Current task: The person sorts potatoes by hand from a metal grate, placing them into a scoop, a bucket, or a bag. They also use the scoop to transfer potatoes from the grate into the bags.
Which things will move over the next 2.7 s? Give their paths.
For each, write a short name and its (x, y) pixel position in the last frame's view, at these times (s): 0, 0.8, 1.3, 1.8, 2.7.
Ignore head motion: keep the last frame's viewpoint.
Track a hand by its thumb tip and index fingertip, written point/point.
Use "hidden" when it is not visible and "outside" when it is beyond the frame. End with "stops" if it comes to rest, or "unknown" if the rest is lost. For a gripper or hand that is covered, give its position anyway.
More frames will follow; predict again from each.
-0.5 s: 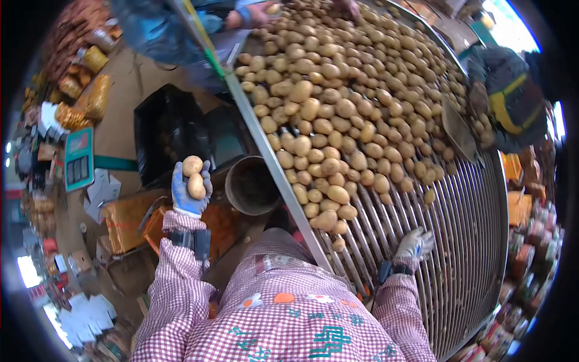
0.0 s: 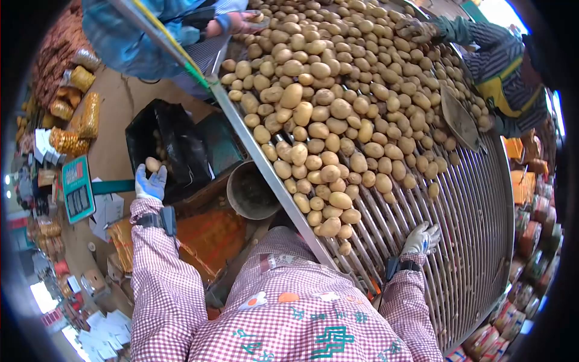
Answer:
oval yellow potato: (303, 113) (303, 115) (307, 130) (285, 175) hidden
left hand: (142, 163)/(150, 160) (311, 126)/(315, 98) (308, 112)/(320, 115) (279, 184)/(287, 163) (225, 333)/(221, 327)

